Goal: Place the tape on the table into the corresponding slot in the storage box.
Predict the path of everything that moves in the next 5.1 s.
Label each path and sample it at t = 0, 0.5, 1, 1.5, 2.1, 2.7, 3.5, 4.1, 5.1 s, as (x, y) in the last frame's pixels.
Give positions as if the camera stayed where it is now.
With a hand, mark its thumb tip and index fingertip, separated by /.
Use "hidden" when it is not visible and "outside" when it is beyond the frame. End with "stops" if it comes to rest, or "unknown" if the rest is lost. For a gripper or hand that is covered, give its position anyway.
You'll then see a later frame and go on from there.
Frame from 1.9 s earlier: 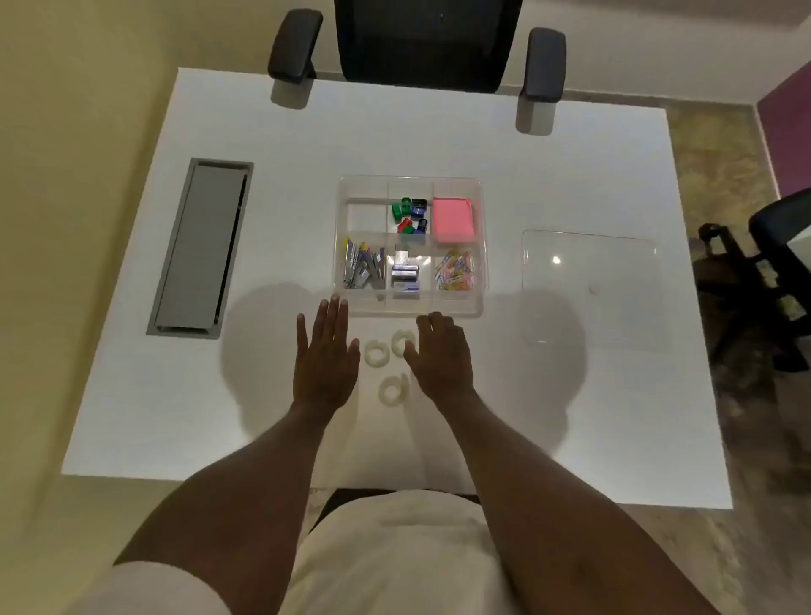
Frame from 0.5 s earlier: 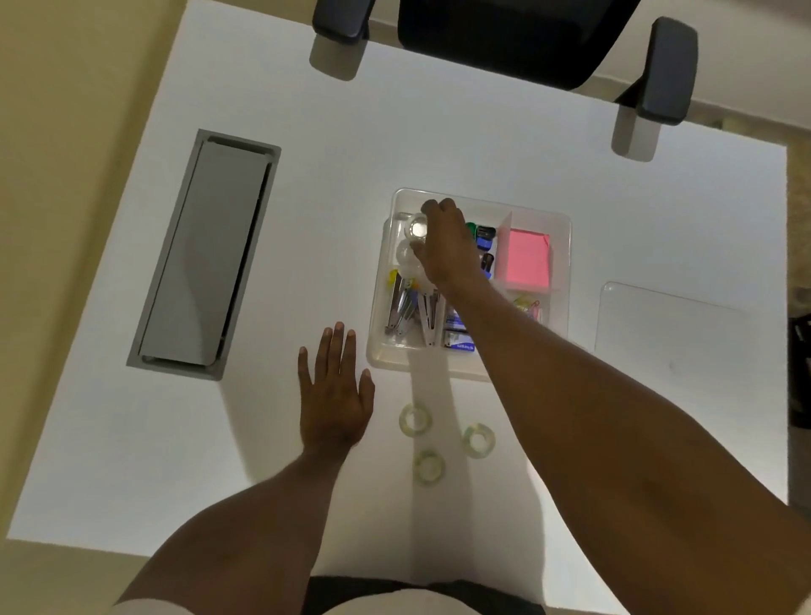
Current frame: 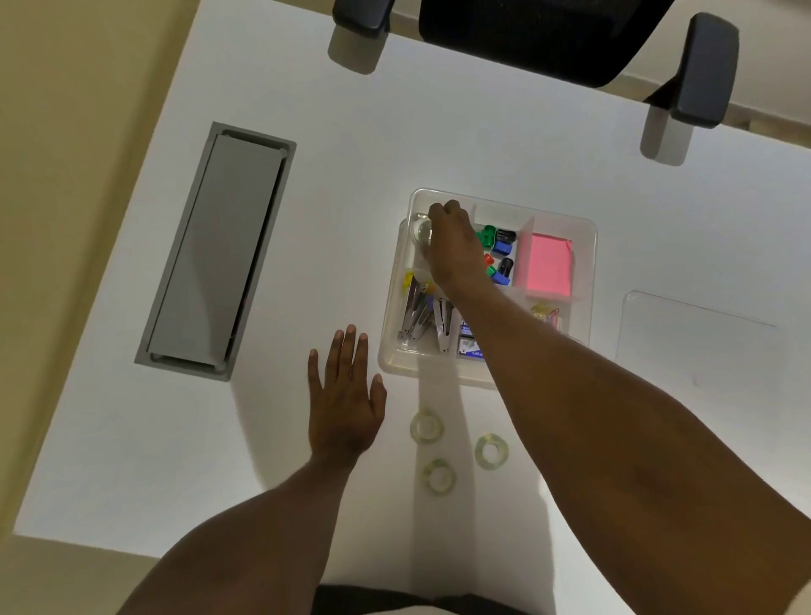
clear tape roll: (427, 426) (427, 426) (427, 426) (422, 390) (433, 233) (427, 242) (424, 250) stops
clear tape roll: (490, 450) (490, 450) (490, 450) (490, 450) (490, 450) (490, 450) (487, 437) (486, 424) (445, 231)
right hand: (442, 247)/(436, 230) (449, 361)/(453, 349) (417, 447)/(443, 414) (409, 411)/(435, 377) (427, 246)/(448, 224) (425, 249)/(442, 226) (475, 430)/(490, 416) (474, 437)/(499, 412) (462, 237)/(457, 224)

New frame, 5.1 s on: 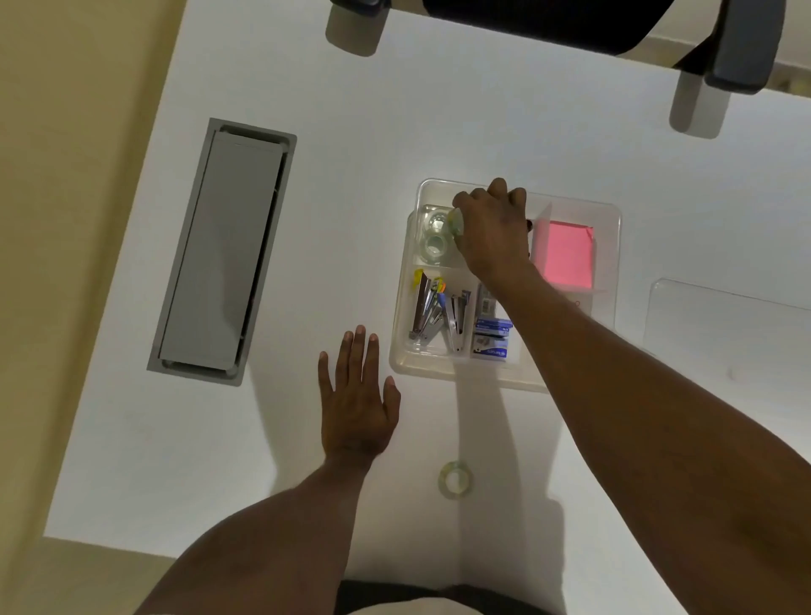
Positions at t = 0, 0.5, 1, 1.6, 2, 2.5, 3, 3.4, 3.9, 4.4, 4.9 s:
clear tape roll: (456, 479) (456, 479) (456, 479) (456, 479) (454, 448) (467, 273) (452, 231) (453, 235) hidden hidden hidden
right hand: (474, 230)/(468, 216) (479, 250)/(469, 233) (470, 360)/(473, 354) (440, 491)/(470, 445) (439, 470)/(460, 433) (450, 289)/(473, 259) (441, 247)/(468, 225) (462, 232)/(466, 223) (467, 229)/(440, 218) (458, 221)/(435, 214) (459, 231)/(447, 222)

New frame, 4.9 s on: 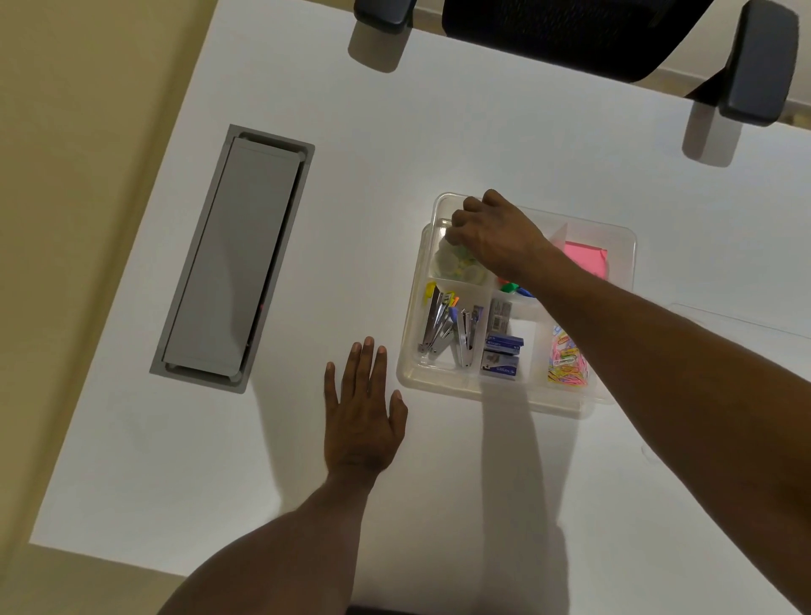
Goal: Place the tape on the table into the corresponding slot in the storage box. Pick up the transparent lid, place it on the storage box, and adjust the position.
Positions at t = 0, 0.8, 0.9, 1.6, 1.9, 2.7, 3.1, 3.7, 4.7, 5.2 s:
left hand: (396, 391)/(377, 349) (397, 390)/(377, 349) (397, 390)/(377, 349) (398, 393)/(378, 352) (398, 392)/(378, 350) (396, 391)/(377, 349) (396, 391)/(377, 349) (397, 392)/(378, 350) (390, 414)/(375, 364) (405, 426)/(398, 368)
right hand: (473, 247)/(461, 237) (466, 266)/(454, 249) (470, 271)/(457, 253) (453, 254)/(449, 246) (464, 256)/(459, 257) (498, 242)/(474, 219) (490, 253)/(464, 240) (484, 253)/(469, 232) (513, 460)/(537, 410) (539, 461)/(571, 409)

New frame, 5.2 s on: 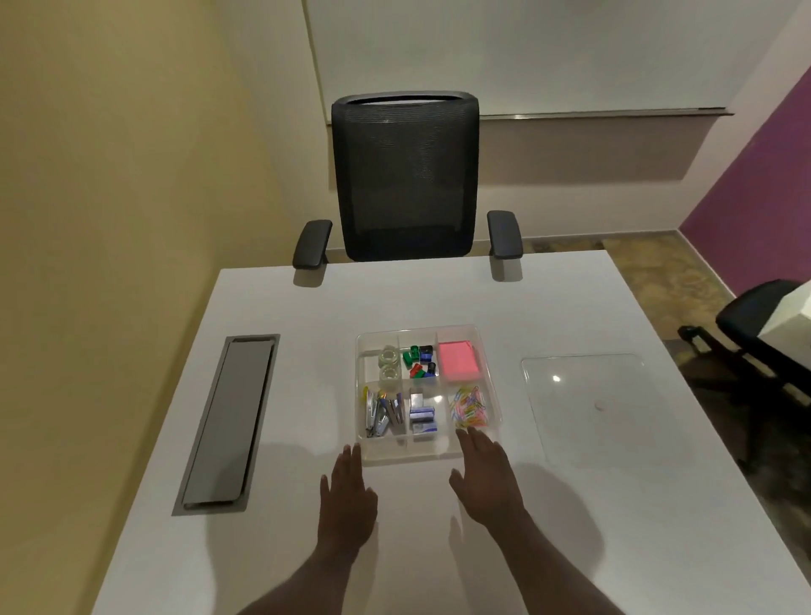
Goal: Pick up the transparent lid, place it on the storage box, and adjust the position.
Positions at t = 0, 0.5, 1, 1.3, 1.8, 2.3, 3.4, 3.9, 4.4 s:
transparent plastic lid: (599, 406) (599, 406) (599, 406) (599, 406) (599, 406) (597, 412) (544, 406) (453, 375) (427, 371)
left hand: (366, 487)/(351, 443) (403, 487)/(389, 442) (505, 466)/(489, 426) (562, 457)/(544, 429) (564, 430)/(527, 417) (560, 409)/(545, 424) (477, 406)/(479, 402) (361, 373)/(367, 368) (309, 346)/(338, 369)
right hand: (453, 469)/(461, 428) (496, 487)/(501, 447) (597, 464)/(590, 448) (642, 437)/(644, 424) (657, 405)/(670, 400) (654, 406)/(667, 398) (626, 403)/(628, 398) (544, 390)/(537, 377) (518, 359)/(512, 350)

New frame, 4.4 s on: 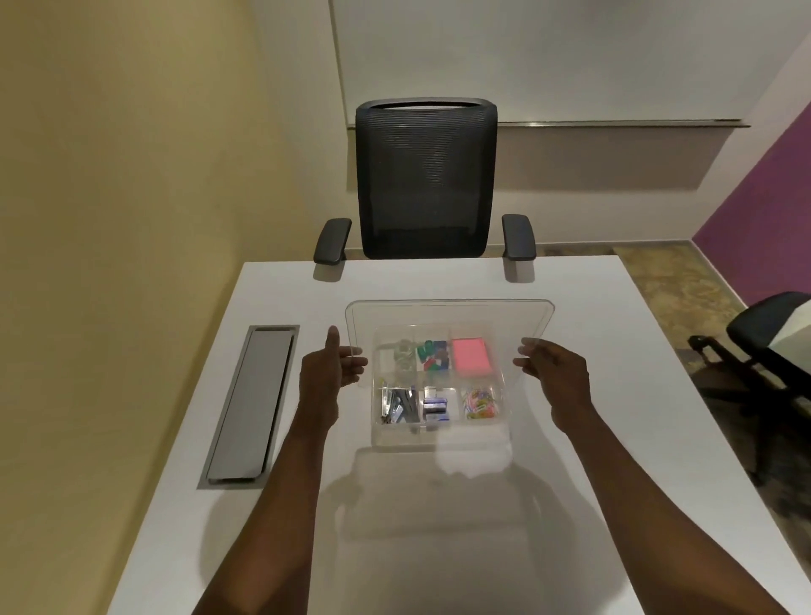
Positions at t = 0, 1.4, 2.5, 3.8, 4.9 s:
transparent plastic lid: (444, 361) (444, 376) (438, 368) (443, 376) (445, 378)
left hand: (335, 332)/(361, 355) (377, 384)/(369, 378) (376, 374)/(370, 370) (421, 349)/(401, 324) (452, 376)/(429, 330)
right hand: (531, 352)/(525, 343) (510, 381)/(512, 373) (500, 373)/(502, 366) (477, 360)/(489, 332) (485, 354)/(488, 325)

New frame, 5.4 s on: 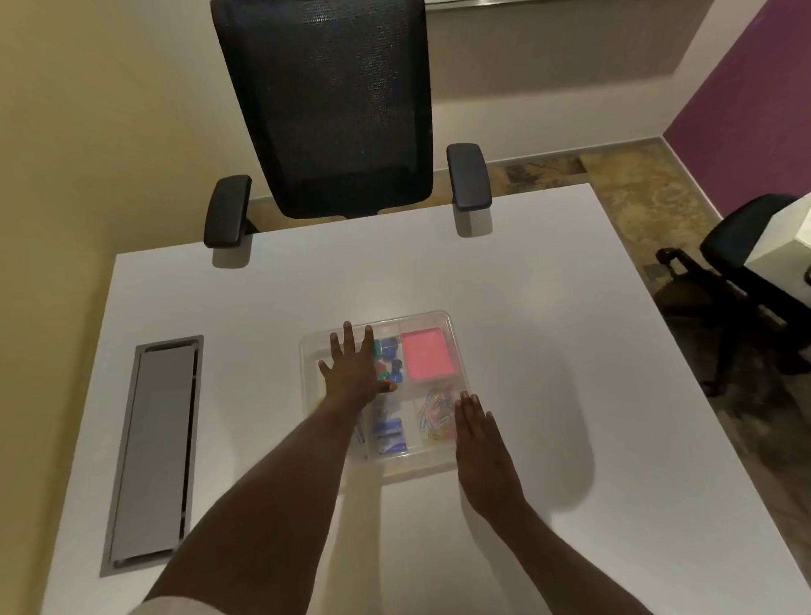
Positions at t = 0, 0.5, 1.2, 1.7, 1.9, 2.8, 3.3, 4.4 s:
transparent plastic lid: (385, 387) (387, 386) (385, 387) (387, 387) (387, 386) (387, 384) (386, 386) (379, 341)
clear compartment storage box: (385, 394) (385, 394) (385, 394) (385, 394) (385, 394) (385, 394) (387, 395) (381, 350)
left hand: (396, 386)/(365, 327) (397, 384)/(365, 327) (318, 445)/(313, 442) (318, 450)/(325, 460) (318, 413)/(293, 393) (354, 409)/(334, 376) (382, 473)/(367, 426) (365, 412)/(355, 377)
right hand: (466, 441)/(464, 412) (465, 478)/(474, 454) (415, 466)/(400, 424) (413, 466)/(399, 423) (412, 466)/(398, 423) (418, 485)/(402, 434) (417, 492)/(411, 440) (411, 423)/(408, 388)

